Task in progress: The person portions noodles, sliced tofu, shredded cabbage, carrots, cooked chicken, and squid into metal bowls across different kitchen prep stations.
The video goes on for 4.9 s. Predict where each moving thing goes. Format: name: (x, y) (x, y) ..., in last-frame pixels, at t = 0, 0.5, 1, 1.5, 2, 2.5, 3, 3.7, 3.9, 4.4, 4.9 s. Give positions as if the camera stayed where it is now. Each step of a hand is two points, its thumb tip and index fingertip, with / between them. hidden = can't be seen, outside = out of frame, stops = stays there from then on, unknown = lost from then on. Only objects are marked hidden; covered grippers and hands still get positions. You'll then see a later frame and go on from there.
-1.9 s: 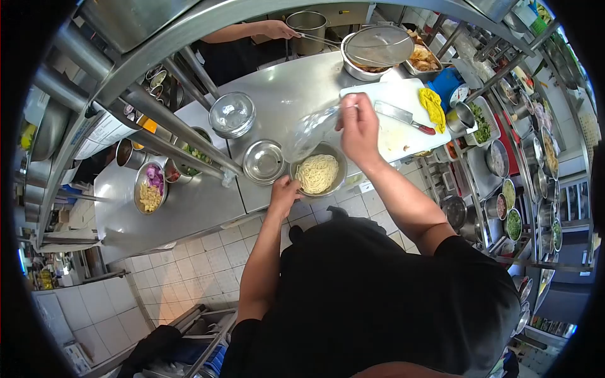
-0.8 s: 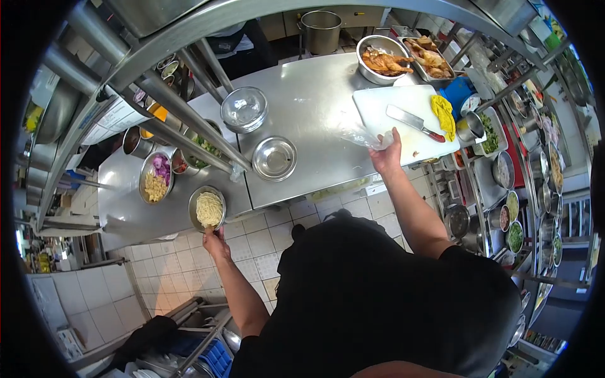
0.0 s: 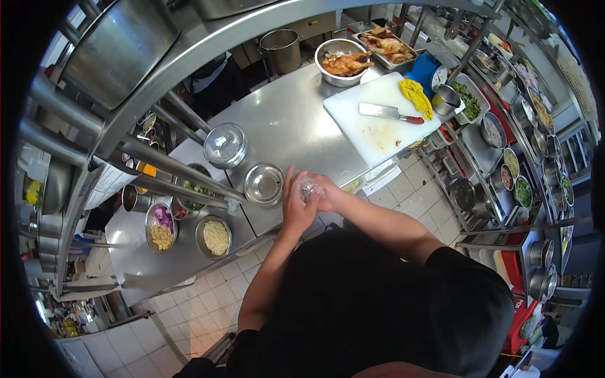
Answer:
clear plastic wrapper: (307, 189) (306, 194) (245, 228) (239, 204) stops
roast chicken leg: (342, 68) (342, 68) (342, 68) (342, 68) (342, 68) (342, 68) (340, 70) (385, 117) (387, 112) stops
left hand: (313, 193)/(299, 173) (312, 201)/(306, 178) (252, 225)/(246, 223) (234, 199)/(236, 204) (240, 209)/(238, 216) (284, 208)/(274, 216) (302, 172)/(291, 175) (327, 164)/(316, 165) (332, 160)/(319, 160) (328, 185)/(319, 187) (285, 183)/(281, 183)
right hand: (307, 177)/(300, 179) (305, 187)/(299, 184) (288, 203)/(283, 205) (316, 194)/(313, 196) (368, 114)/(368, 110) (355, 46)/(354, 44) (347, 65)/(341, 56) (385, 111)/(377, 94) (389, 71)/(389, 64) (360, 48)/(358, 43) (365, 53)/(369, 54)

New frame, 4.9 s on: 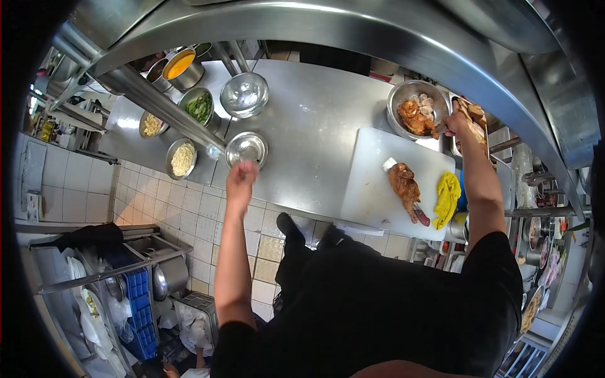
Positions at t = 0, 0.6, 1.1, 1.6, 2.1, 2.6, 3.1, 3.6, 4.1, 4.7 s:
roast chicken leg: (417, 118) (410, 110) (415, 113) (428, 123) (369, 168) (364, 171) (405, 181) hidden hidden hidden
small steel mixing bowl: (244, 94) (245, 94) (314, 155) (374, 157) (368, 164) (363, 166) (405, 175) hidden hidden (412, 144)
left hand: (255, 169)/(252, 166) (232, 104)/(219, 106) (297, 169)/(288, 167) (362, 162)/(355, 160) (353, 174)/(347, 170) (342, 170)/(337, 168) (384, 161)/(381, 157) (306, 160)/(307, 154) (261, 186)/(262, 181) (364, 162)/(362, 157)
right hand: (442, 117)/(445, 122) (411, 126)/(426, 121) (408, 121)/(421, 120) (434, 121)/(429, 129) (440, 162)/(443, 161) (416, 163)/(415, 164) (428, 181)/(430, 183) (500, 124)/(497, 125) (510, 123)/(508, 124) (433, 161)/(434, 158)

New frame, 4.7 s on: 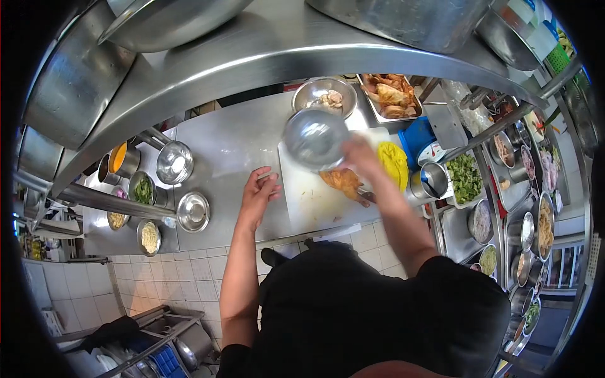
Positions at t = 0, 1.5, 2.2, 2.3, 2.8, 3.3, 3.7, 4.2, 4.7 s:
small steel mixing bowl: (316, 139) (290, 151) (220, 221) (204, 247) (194, 259) (196, 281) (189, 290) (177, 299) (168, 281)
large steel basin: (324, 96) (291, 109) (322, 104) stops
pale chicken pieces: (329, 99) (287, 135) (223, 222) (208, 247) (199, 258) (200, 278) (194, 286) (183, 295) (175, 279)
yellow cloth: (393, 163) (393, 163) (393, 163) (386, 176) (388, 159) (280, 143) (294, 185) (383, 256) (254, 211)
left hand: (274, 179)/(272, 175) (279, 164)/(274, 166) (216, 245)/(213, 245) (204, 269)/(201, 267) (196, 282)/(194, 282) (202, 303)/(199, 302) (193, 312)/(189, 311) (177, 316)/(175, 314) (166, 299)/(165, 300)
right hand: (344, 143)/(345, 140) (326, 104)/(326, 96) (366, 112)/(372, 111) (376, 146)/(381, 139) (389, 146)/(387, 138) (287, 133)/(283, 125) (312, 196)/(309, 196) (383, 246)/(378, 242) (248, 226)/(243, 212)

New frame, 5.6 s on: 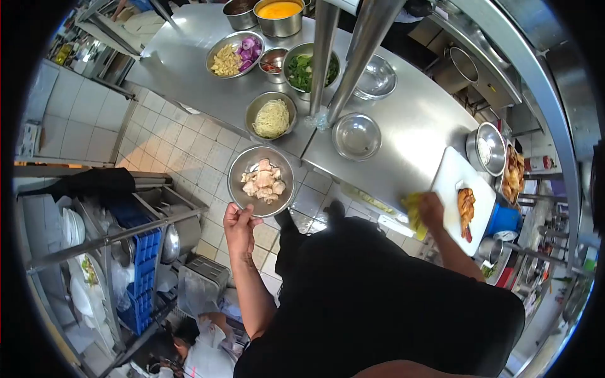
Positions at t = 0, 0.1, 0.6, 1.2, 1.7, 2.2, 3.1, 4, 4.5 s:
steel bowl of noodles: (271, 116) (271, 116) (271, 116) (222, 103) (183, 75) stops
small steel mixing bowl: (261, 180) (252, 176) (207, 148) (173, 124) (152, 87) (139, 66) (228, 152) (225, 153) (230, 134)
pale chicken pieces: (264, 180) (254, 177) (210, 152) (175, 126) (154, 90) (140, 70) (226, 155) (221, 158) (228, 141)
yellow cloth: (416, 213) (417, 188) (405, 165) stops
handful of white fish balls: hidden hidden hidden hidden hidden hidden hidden (219, 143) (226, 123)
left hand: (253, 203)/(249, 206) (238, 197)/(235, 200) (202, 167)/(199, 171) (175, 140)/(172, 145) (151, 101)/(151, 104) (131, 82)/(133, 81) (202, 141)/(198, 145) (210, 137)/(207, 141) (216, 131)/(211, 134)
right hand: (422, 201)/(421, 197) (425, 178)/(426, 172) (296, 142)/(297, 142) (240, 110)/(244, 110) (196, 87)/(202, 89) unknown

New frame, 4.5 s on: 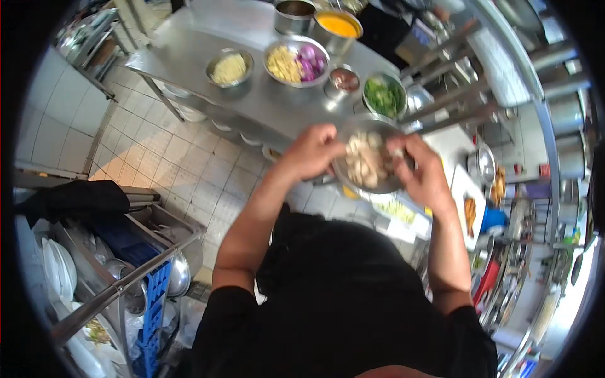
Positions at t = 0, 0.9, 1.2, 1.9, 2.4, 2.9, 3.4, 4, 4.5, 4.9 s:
small steel mixing bowl: (370, 155) (413, 158) (451, 172) (509, 178) (513, 175) (508, 186) (539, 207) (552, 215) (540, 205) (548, 209)
pale chicken pieces: (365, 163) (408, 160) (447, 174) (506, 180) (508, 180) (505, 188) (535, 208) (549, 214) (538, 206) (547, 210)
handful of white fish balls: (364, 143) (428, 151) (464, 169) (519, 177) (521, 176) (515, 187) (544, 210) (556, 218) (544, 208) (551, 211)
handful of white fish balls: hidden hidden hidden hidden (522, 176) (515, 186) (543, 210) (555, 218) (544, 206) (552, 208)
long white tofu slices: hidden hidden hidden hidden hidden hidden hidden (578, 208) (538, 206) (547, 210)
left hand: (345, 149)/(336, 150) (384, 139)/(370, 139) (430, 150)/(423, 147) (502, 148)/(494, 144) (506, 145)/(502, 147) (505, 159)/(503, 160) (543, 176)/(541, 175) (555, 187)/(555, 183) (544, 180)/(542, 180) (556, 185)/(556, 186)

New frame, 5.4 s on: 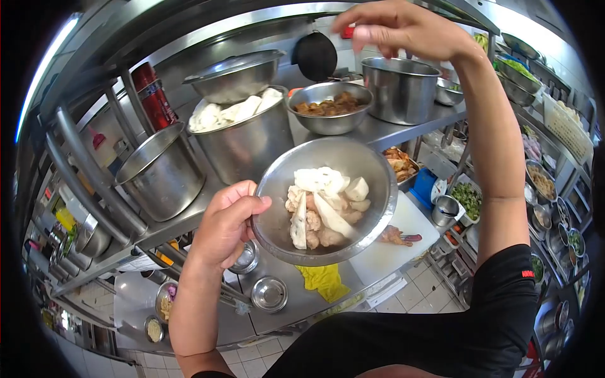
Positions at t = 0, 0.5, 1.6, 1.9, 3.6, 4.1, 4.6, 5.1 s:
small steel mixing bowl: (324, 199) (321, 270) (314, 306) (315, 339) (327, 358) (333, 347) (316, 332) (321, 303)
pale chicken pieces: (319, 219) (316, 279) (310, 315) (318, 346) (325, 364) (335, 353) (317, 335) hidden
handful of white fish balls: (354, 190) (339, 259) (324, 297) hidden hidden hidden hidden hidden
long white tofu slices: (319, 217) (319, 282) (319, 314) (322, 348) (331, 364) (335, 354) (318, 338) hidden
small white tofu slices: (320, 180) (316, 254) (303, 301) (307, 334) (319, 355) (327, 345) (310, 331) hidden
brown squid pieces: hidden hidden (322, 286) (323, 319) (329, 346) (335, 337) (314, 324) hidden
handful of shredded cabbage: hidden hidden hidden hidden hidden hidden (338, 289) (322, 302)
left hand: (268, 197)/(257, 208) (281, 273)/(275, 280) (295, 321)/(293, 330) (296, 356)/(293, 366) (319, 370)/(315, 376) (330, 361)/(330, 363) (318, 343)/(319, 346) (321, 309)/(321, 314)
right hand: (361, 44)/(342, 28) (385, 82)/(388, 88) (394, 85)/(376, 78) (382, 64)/(377, 61) (403, 222)/(395, 212) (344, 329)/(342, 324) (341, 297)/(336, 285) (326, 308)/(320, 295)

